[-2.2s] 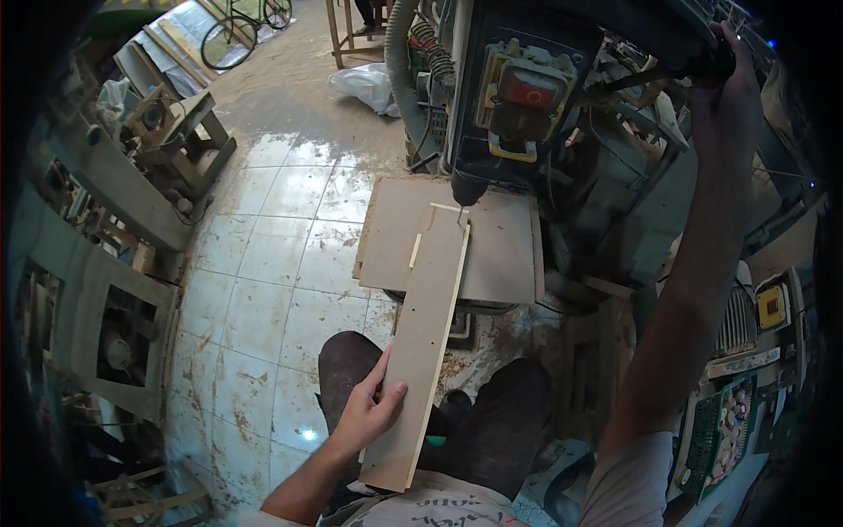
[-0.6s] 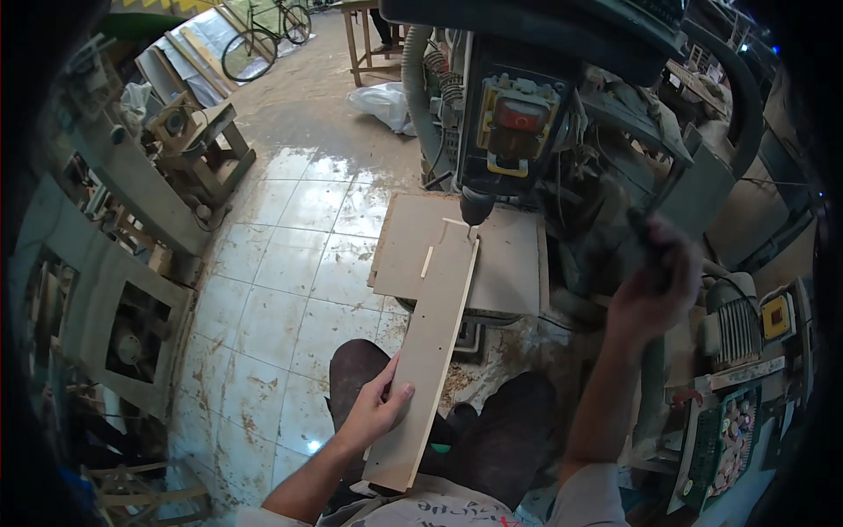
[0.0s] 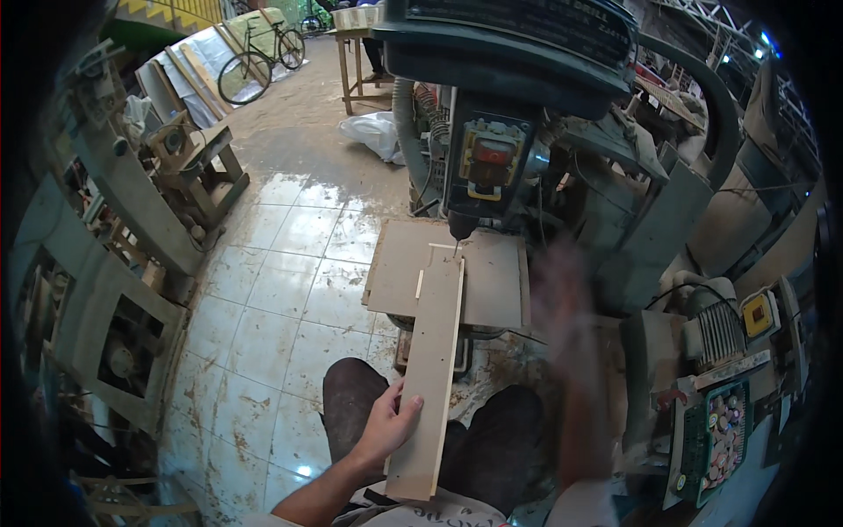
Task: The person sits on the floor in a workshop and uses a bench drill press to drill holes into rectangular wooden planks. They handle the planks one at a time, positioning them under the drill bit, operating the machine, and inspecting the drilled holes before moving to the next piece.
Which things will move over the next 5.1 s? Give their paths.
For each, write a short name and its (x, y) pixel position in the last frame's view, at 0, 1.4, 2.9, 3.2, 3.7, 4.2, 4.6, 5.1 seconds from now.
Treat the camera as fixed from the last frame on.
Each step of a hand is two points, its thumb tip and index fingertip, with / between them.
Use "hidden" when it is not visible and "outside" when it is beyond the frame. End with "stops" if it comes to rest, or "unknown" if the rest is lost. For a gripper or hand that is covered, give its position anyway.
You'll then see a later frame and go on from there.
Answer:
wooden drilling template with edge strips: (433, 369) (444, 266) (448, 272) stops
drill press feed lever with black grip: hidden hidden (636, 96) (639, 96) (640, 109) (642, 115) (644, 120) (629, 223)
left hand: (420, 398)/(413, 377) (427, 249)/(426, 241) (448, 289)/(433, 246) stops
right hand: (531, 300)/(555, 247) (546, 262)/(549, 264) (667, 63)/(655, 58) (675, 74)/(661, 61) (658, 92)/(661, 70) (681, 90)/(662, 74) (683, 97)/(665, 79) (681, 234)/(664, 214)

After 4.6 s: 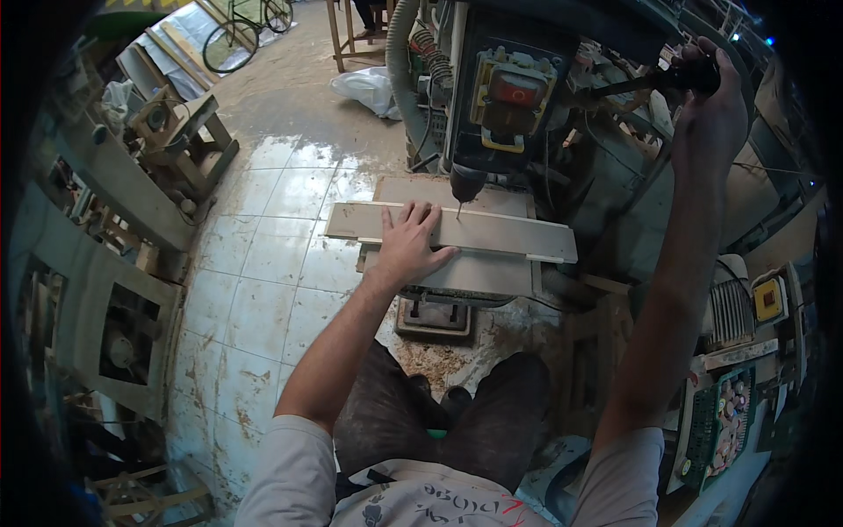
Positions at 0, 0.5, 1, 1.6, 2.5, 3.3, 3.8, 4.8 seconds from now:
wooden drilling template with edge strips: (453, 232) (451, 232) (452, 231) (453, 230) (467, 212) stops
drill press feed lever with black grip: (677, 78) (662, 190) (618, 235) (654, 154) (679, 48) (670, 75) (676, 126) (665, 58)
left hand: (452, 251)/(434, 205) (450, 252)/(433, 207) (450, 252)/(433, 206) (429, 249)/(427, 208) (459, 232)/(446, 201) stops
right hand: (721, 61)/(700, 39) (719, 210)/(701, 185) (659, 279)/(637, 271) (667, 1)/outside (694, 17)/(678, 11) (707, 38)/(694, 38) (732, 120)/(714, 112) (690, 26)/(687, 34)

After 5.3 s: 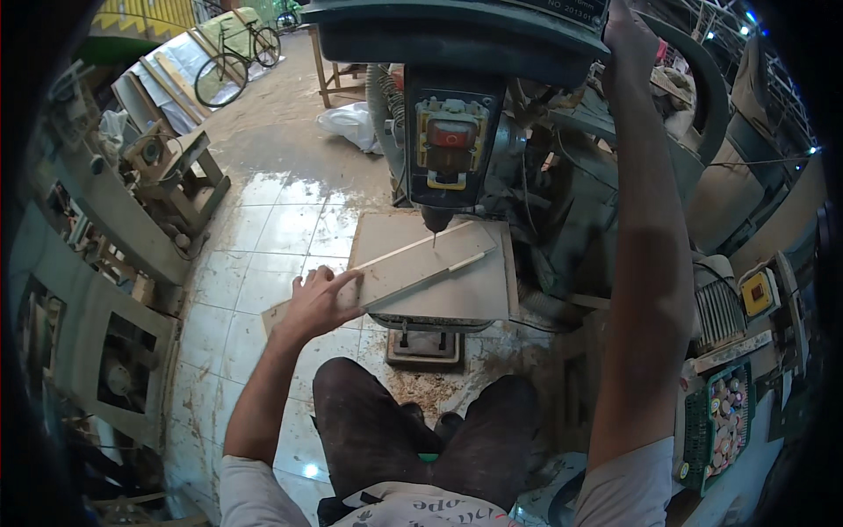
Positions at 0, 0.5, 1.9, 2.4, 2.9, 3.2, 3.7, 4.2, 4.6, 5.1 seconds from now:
wooden drilling template with edge strips: (385, 277) (365, 289) (352, 310) (357, 319) (350, 321) stops
drill press feed lever with black grip: hidden hidden hidden hidden (620, 67) (618, 74) (618, 83) (623, 145) (586, 238) (621, 179)
left hand: (370, 312)/(362, 278) (424, 287)/(422, 261) (422, 286)/(417, 262) (413, 288)/(406, 261) stops
right hand: outside/(600, 9) (627, 16)/(610, 18) (627, 12)/(617, 18) (630, 12)/(613, 15) (640, 55)/(634, 21) (646, 35)/(633, 33) (651, 41)/(636, 44) (677, 130)/(654, 123) (630, 280)/(612, 275) (678, 168)/(654, 168)

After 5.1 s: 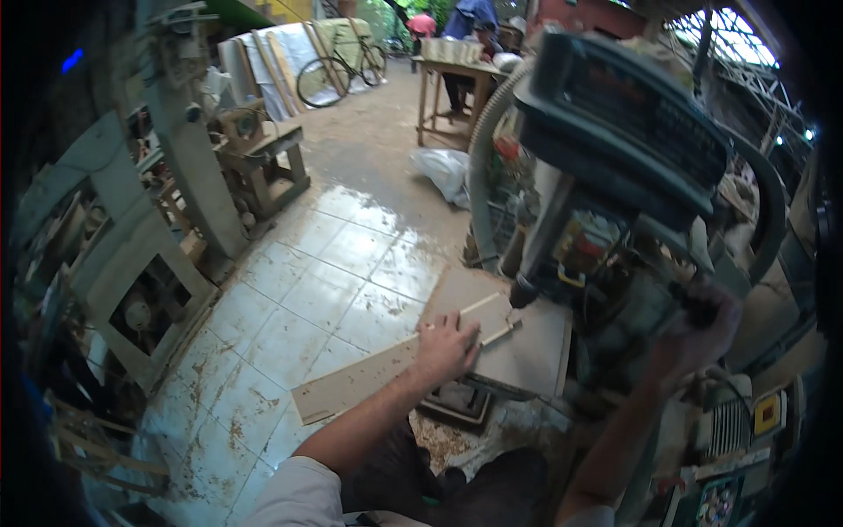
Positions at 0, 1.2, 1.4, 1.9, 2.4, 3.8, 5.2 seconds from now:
wooden drilling template with edge strips: (406, 361) (502, 442) (483, 458) (462, 466) (465, 470) (447, 492) (456, 489)
left hand: (475, 348)/(475, 325) (543, 445)/(564, 400) (530, 456)/(553, 411) (508, 454)/(531, 411) (504, 447)/(531, 408) (560, 421)/(578, 406) (516, 485)/(551, 390)
right hand: (730, 299)/(712, 296) (622, 396)/(638, 355) (617, 404)/(629, 365) (592, 400)/(601, 376) (588, 410)/(599, 389) (540, 497)/(556, 451) (554, 440)/(581, 406)

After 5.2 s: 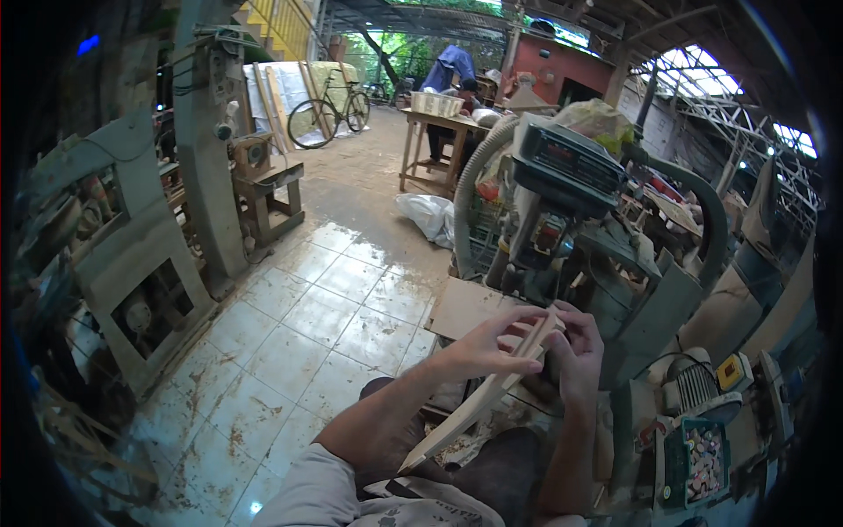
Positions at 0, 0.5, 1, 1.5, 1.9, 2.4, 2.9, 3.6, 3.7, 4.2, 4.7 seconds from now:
wooden drilling template with edge strips: (493, 391) (494, 389) (499, 393) (500, 394) (501, 396) (505, 396) (504, 403) (513, 413) (513, 407) (465, 365) (375, 376)
rectangular wooden plank: (485, 389) (490, 385) (495, 389) (497, 391) (497, 393) (501, 393) (501, 400) (509, 410) (509, 404) (458, 363) (376, 368)
left hand: (534, 369)/(541, 313) (529, 370)/(540, 312) (540, 352)/(549, 314) (542, 359)/(550, 322) (537, 364)/(549, 324) (531, 389)/(554, 327) (520, 406)/(548, 342) (531, 405)/(552, 347) (535, 393)/(550, 341) (489, 309)/(490, 273) (277, 265)/(289, 245)
right hand: (549, 334)/(560, 314) (549, 337)/(552, 315) (546, 346)/(553, 326) (548, 350)/(554, 332) (545, 354)/(550, 332) (547, 362)/(558, 338) (533, 388)/(554, 358) (537, 401)/(562, 364) (533, 399)/(559, 359) (463, 425)/(495, 362) (454, 450)/(465, 424)

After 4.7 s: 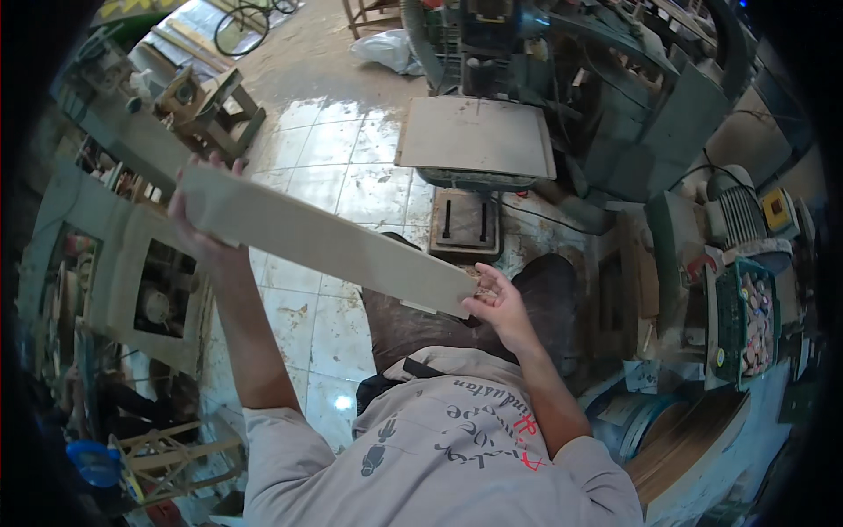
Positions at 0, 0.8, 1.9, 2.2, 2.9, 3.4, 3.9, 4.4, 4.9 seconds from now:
wooden drilling template with edge strips: (332, 250) (516, 253) (506, 206) (486, 216) (429, 159) (329, 175) (312, 210) (297, 211) (282, 219)
rectangular wooden plank: (329, 240) (512, 237) (420, 242) (342, 208) (390, 238) (426, 177) (577, 329) (543, 332) (541, 341)
left hand: (176, 193)/(188, 164) (392, 263)/(393, 261) (462, 214)/(466, 101) (307, 117)/(353, 55) (357, 83)/(388, 101) (244, 98)/(245, 79) (214, 150)/(212, 125) (197, 150)/(197, 125) (177, 170)/(175, 148)
right hand: (466, 307)/(475, 268) (569, 257)/(591, 147) (546, 238)/(554, 120) (564, 193)/(554, 113) (454, 196)/(482, 154) (450, 302)/(487, 243) (558, 381)/(583, 372) (523, 377)/(552, 364) (525, 387)/(542, 391)

